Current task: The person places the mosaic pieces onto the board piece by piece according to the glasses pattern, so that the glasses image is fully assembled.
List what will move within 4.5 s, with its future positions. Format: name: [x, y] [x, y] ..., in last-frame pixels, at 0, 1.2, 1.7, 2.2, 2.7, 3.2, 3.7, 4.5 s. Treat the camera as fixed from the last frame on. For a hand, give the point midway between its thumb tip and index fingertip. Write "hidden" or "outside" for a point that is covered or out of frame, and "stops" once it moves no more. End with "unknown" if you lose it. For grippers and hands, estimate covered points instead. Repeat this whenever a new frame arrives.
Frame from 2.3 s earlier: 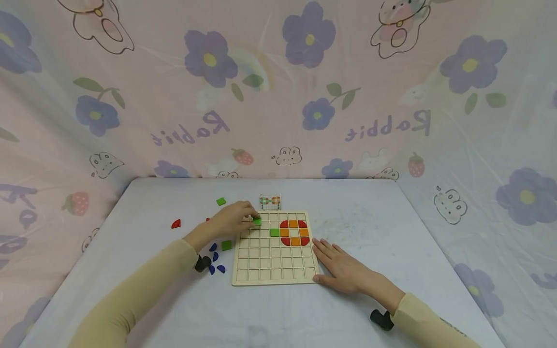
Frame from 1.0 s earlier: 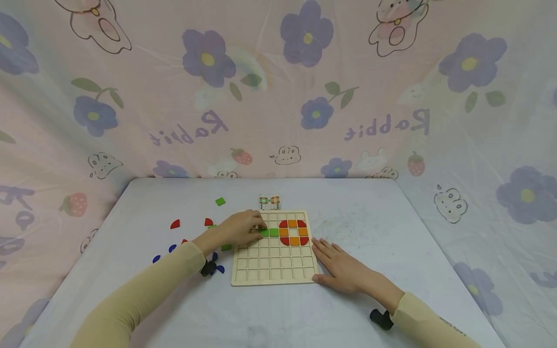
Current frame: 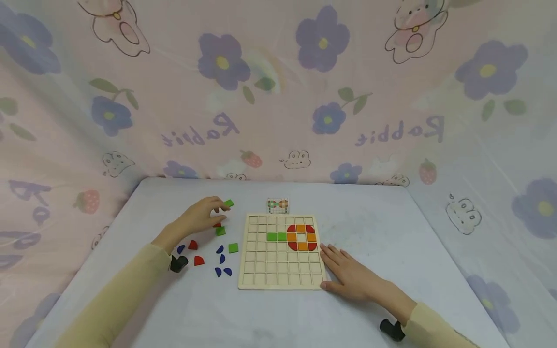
red quarter-circle tile: [218, 224] [218, 223] [234, 215] [255, 213] [268, 218] [272, 225] stops
left hand: [228, 216] [218, 226] [235, 219] [256, 216] [270, 220] [274, 228] stops

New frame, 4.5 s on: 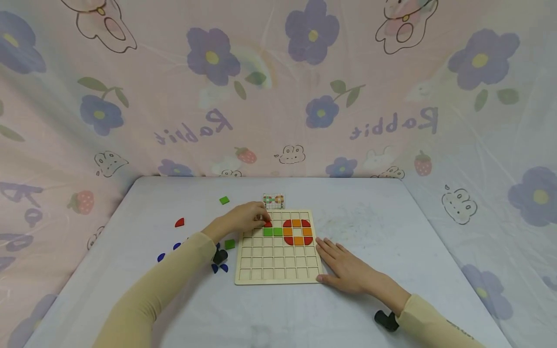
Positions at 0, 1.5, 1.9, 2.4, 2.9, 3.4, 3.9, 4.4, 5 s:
green square tile: [224, 200] [224, 200] [224, 200] [225, 201] [234, 204] [248, 213] [255, 221] [259, 222] [258, 224]
left hand: [270, 224] [220, 200] [222, 202] [223, 203] [233, 206] [248, 214] [255, 223] stops

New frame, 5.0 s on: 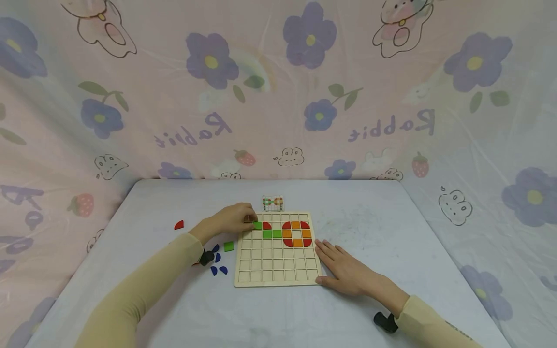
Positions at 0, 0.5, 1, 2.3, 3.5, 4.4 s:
red quarter-circle tile: [179, 225] [179, 225] hidden [180, 225] [209, 216] [245, 219]
left hand: [257, 226] [243, 214] [209, 214] [180, 228] [211, 220] [247, 222]

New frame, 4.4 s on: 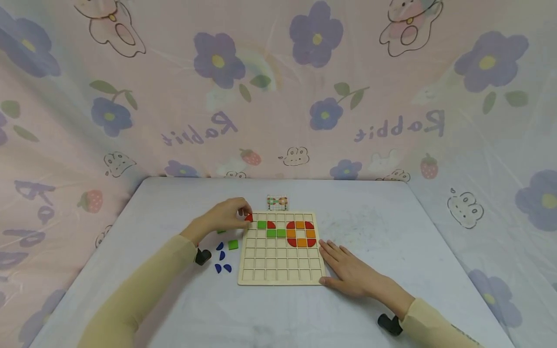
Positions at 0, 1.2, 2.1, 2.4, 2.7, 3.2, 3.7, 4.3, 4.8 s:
left hand: [252, 221] [256, 226] [261, 226] [262, 227] [260, 222] [235, 214] [220, 225] [220, 231] [225, 228]

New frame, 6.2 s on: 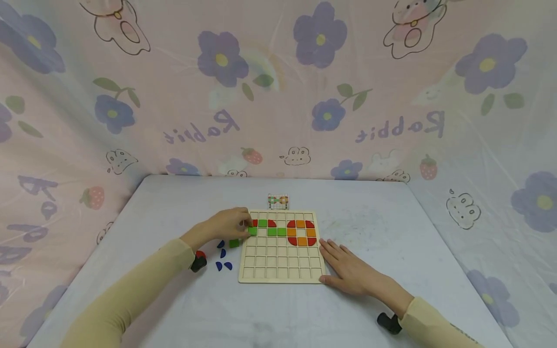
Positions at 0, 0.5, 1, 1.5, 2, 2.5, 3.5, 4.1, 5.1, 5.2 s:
red quarter-circle tile: [200, 254] [200, 254] [200, 254] [200, 254] [200, 254] [200, 254] [200, 255] [208, 244] [245, 231] [246, 233]
left hand: [252, 234] [252, 234] [252, 234] [248, 228] [220, 222] [199, 235] [201, 260] [208, 249] [248, 236] [249, 237]

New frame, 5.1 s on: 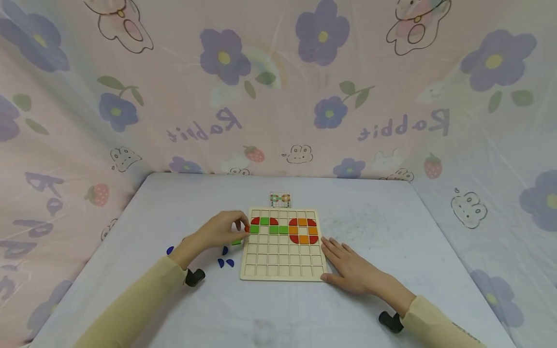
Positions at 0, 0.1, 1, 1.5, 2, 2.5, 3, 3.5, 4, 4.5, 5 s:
red quarter-circle tile: [247, 229] [248, 230] [251, 239] [250, 241] [253, 240] stops
left hand: [250, 233] [251, 234] [254, 245] [253, 246] [255, 244] [255, 242] [257, 241] [257, 240] [240, 228] [234, 234] [237, 244]

